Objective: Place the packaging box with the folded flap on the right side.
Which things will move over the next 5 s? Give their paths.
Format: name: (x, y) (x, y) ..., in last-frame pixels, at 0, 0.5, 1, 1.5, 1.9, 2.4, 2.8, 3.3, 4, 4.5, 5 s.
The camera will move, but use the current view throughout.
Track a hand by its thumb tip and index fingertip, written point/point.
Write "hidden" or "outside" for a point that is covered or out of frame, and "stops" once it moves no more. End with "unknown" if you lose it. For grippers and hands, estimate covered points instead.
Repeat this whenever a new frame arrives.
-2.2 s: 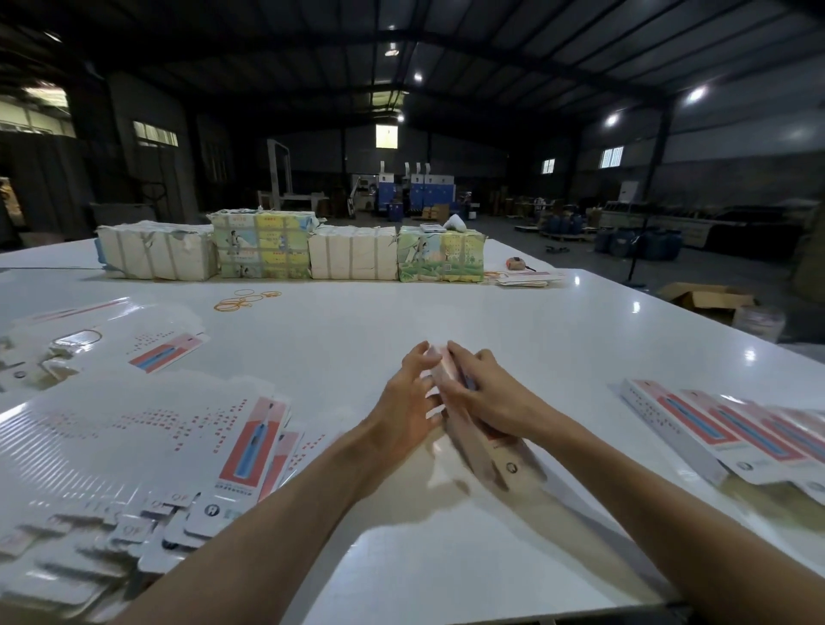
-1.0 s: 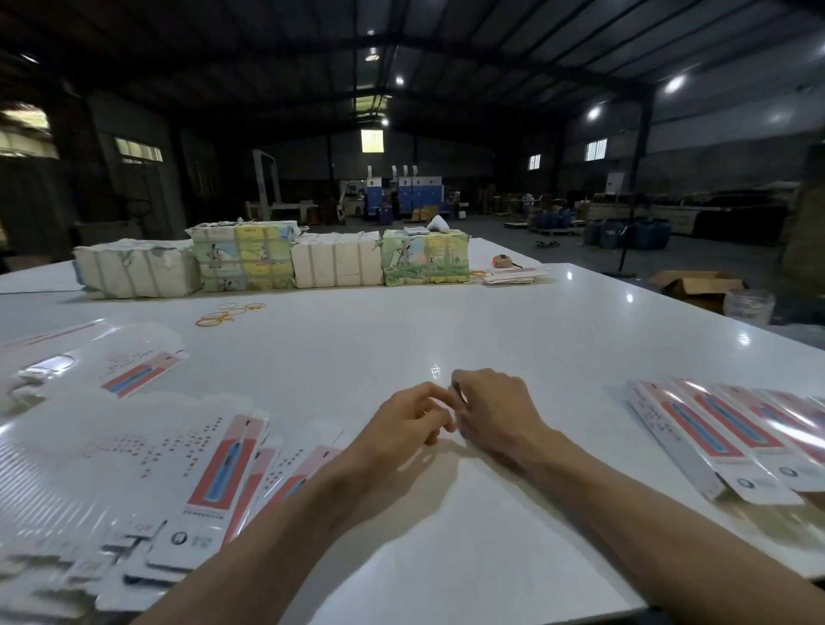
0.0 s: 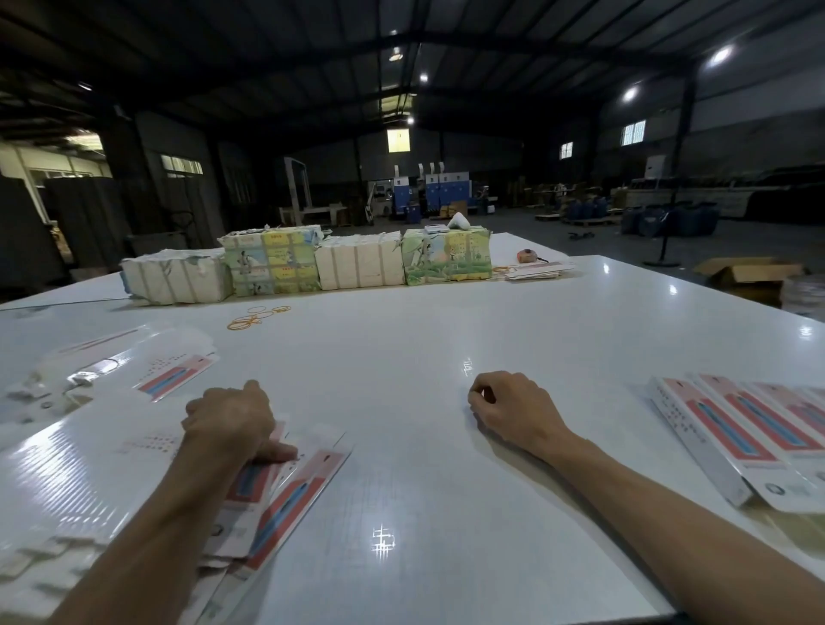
white and red toothbrush box: (242, 482) (241, 448) (398, 419) (401, 427) (404, 430) (401, 436) (387, 424) (420, 422) (408, 434) (415, 437) (416, 438)
left hand: (298, 453)/(248, 405) (281, 410)/(251, 403) (416, 362)/(430, 382) (385, 354)/(424, 385) (402, 352)/(448, 391) (412, 354)/(449, 398) (393, 349)/(423, 386) (433, 351)/(420, 328) (445, 391)/(411, 347) (458, 408)/(431, 352) (462, 415)/(431, 350)
right hand: (482, 394)/(478, 410) (479, 396)/(475, 409) (480, 383)/(472, 392) (417, 364)/(419, 354) (438, 347)/(440, 355) (436, 348)/(429, 365) (415, 361)/(417, 338) (439, 347)/(437, 324) (434, 347)/(428, 347) (459, 353)/(444, 348) (451, 347)/(446, 349)

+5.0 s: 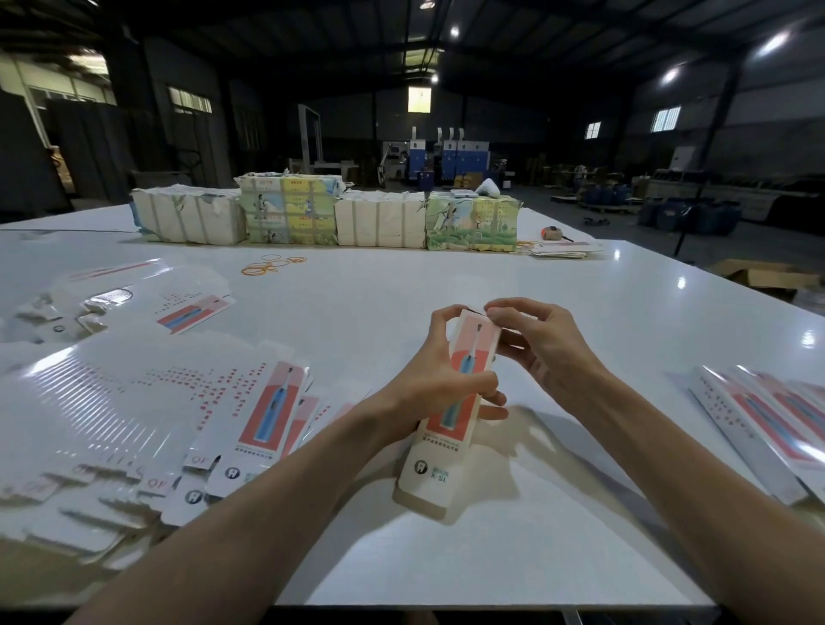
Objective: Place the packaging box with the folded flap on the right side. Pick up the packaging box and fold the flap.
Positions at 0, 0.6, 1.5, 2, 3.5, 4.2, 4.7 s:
white and red toothbrush box: (454, 402) (445, 402) (463, 377) (738, 431) (772, 428) stops
white and red toothbrush box: (264, 417) (264, 417) (264, 417) (264, 417) (269, 437) (278, 394) (444, 410)
left hand: (500, 384)/(472, 313) (496, 383)/(470, 312) (444, 301)/(464, 320) (490, 375)/(508, 368) (317, 409)/(272, 371) (313, 361)/(289, 352) (476, 338)/(483, 362)
right hand: (492, 312)/(486, 315) (494, 318)/(478, 318) (435, 368)/(455, 338) (696, 410)/(707, 387) (506, 355)/(502, 370) (502, 354)/(498, 370) (500, 315)/(495, 292)

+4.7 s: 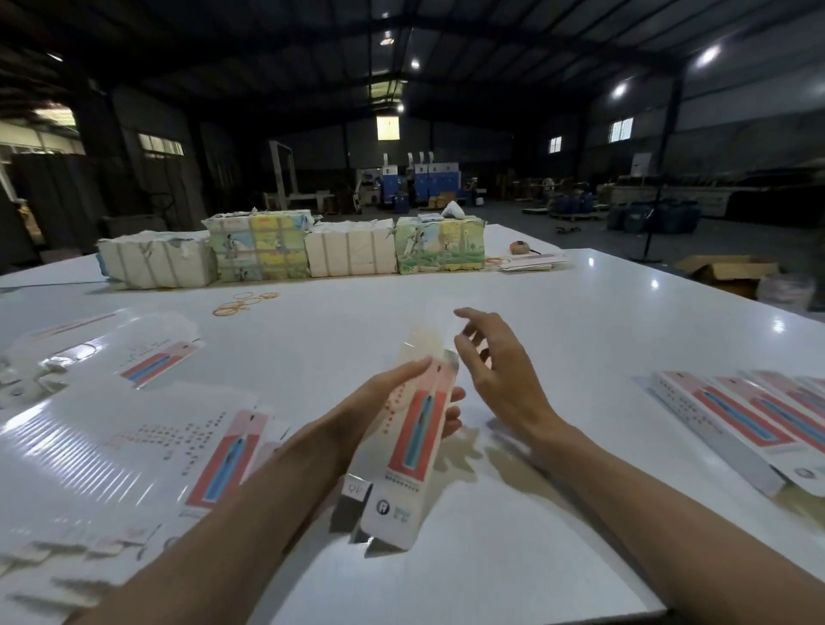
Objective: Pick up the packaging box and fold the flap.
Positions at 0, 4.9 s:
right hand: (460, 337)/(454, 315) (449, 334)/(437, 338)

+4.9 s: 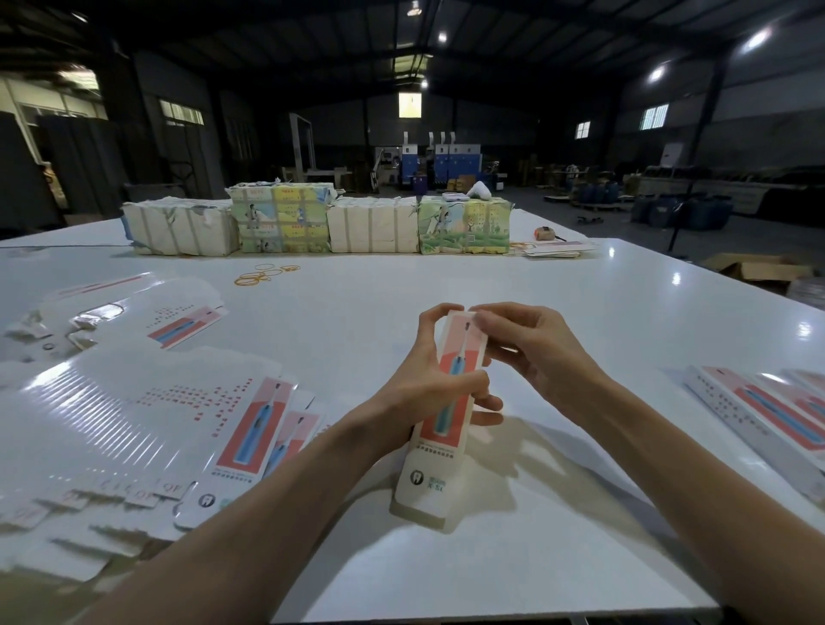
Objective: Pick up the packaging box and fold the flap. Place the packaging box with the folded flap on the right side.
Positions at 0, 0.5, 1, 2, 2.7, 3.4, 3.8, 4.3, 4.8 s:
white and red toothbrush box: (447, 406) (452, 408) (476, 373) (765, 416) stops
white and red toothbrush box: (247, 438) (247, 438) (247, 438) (247, 438) (252, 443) (374, 361) (458, 400) (456, 404) (455, 410)
right hand: (483, 314)/(470, 318) (478, 328)/(470, 320) (453, 380)/(466, 336) (637, 369)/(642, 346) (499, 359)/(489, 369) (492, 350)/(480, 358) (515, 310)/(506, 300) (469, 337)/(465, 336) (476, 322)/(473, 329)

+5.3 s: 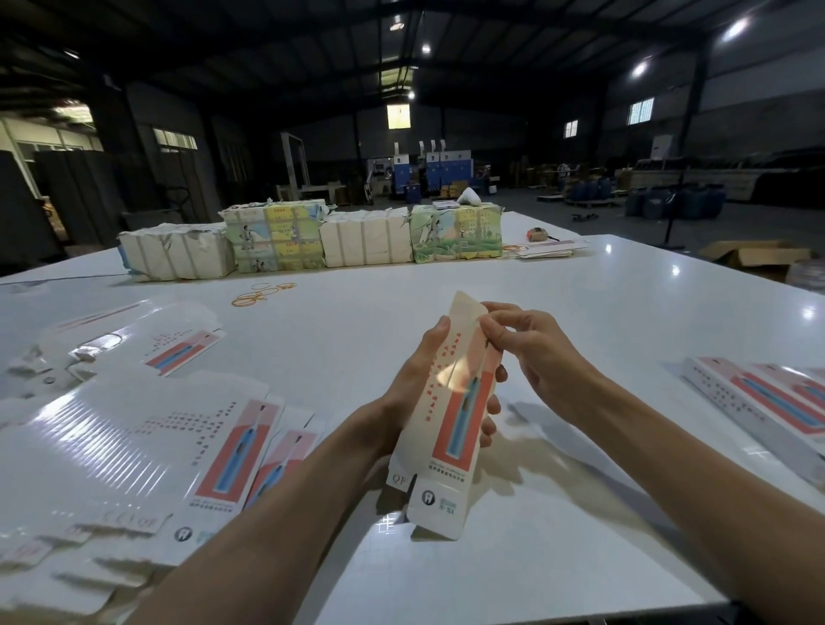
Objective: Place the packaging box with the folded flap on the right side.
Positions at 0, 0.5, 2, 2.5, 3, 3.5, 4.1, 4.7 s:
white and red toothbrush box: (450, 415) (423, 391) (453, 415) (449, 414) (456, 416) (442, 412) (450, 410) (512, 339)
left hand: (452, 325)/(492, 368) (422, 312)/(465, 358) (501, 386)/(470, 324) (501, 387)/(467, 324) (505, 399)/(470, 309) (491, 387)/(457, 311) (486, 369)/(448, 323) (471, 342)/(464, 325)
right hand: (481, 321)/(469, 340) (458, 333)/(458, 312) (496, 319)/(481, 312) (489, 310)/(474, 322) (493, 320)/(480, 322) (474, 322)/(464, 316) (470, 331)/(470, 314) (516, 362)/(517, 331)

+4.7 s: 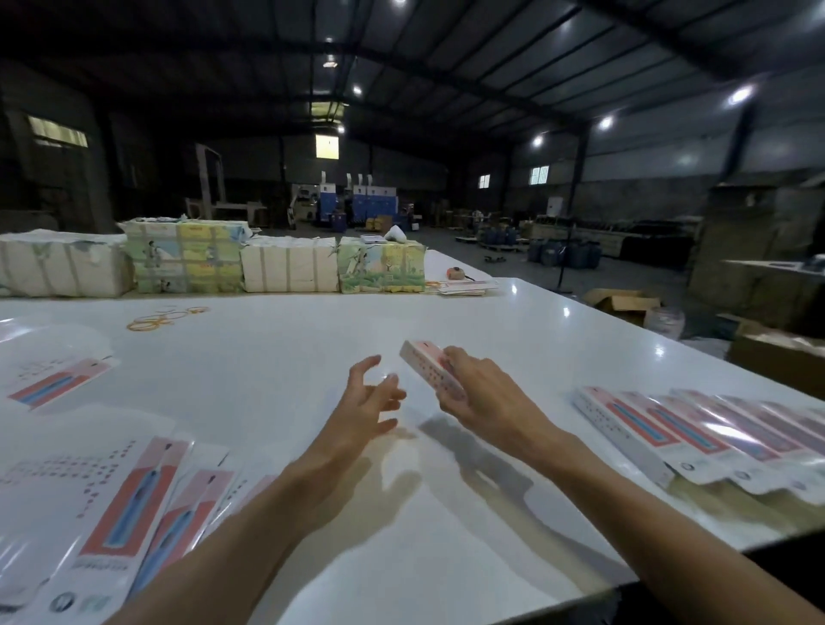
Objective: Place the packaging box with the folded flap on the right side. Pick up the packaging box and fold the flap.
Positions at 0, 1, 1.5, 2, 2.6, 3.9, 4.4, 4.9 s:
white and red toothbrush box: (436, 371) (629, 426) stops
white and red toothbrush box: (126, 512) (126, 512) (197, 524) (225, 531) (266, 524) (363, 440) stops
left hand: (397, 374)/(390, 357) (395, 391)/(410, 386) (286, 483)/(256, 454) (280, 484)/(248, 451) (333, 491)/(296, 434) (348, 362)/(381, 397) (361, 361)/(403, 395) (369, 360)/(409, 402)
right hand: (437, 392)/(438, 364) (464, 367)/(470, 363) (417, 409)/(423, 420) (417, 404)/(419, 418) (420, 405)/(420, 420) (383, 369)/(378, 367) (391, 361)/(392, 364) (395, 359)/(394, 369)

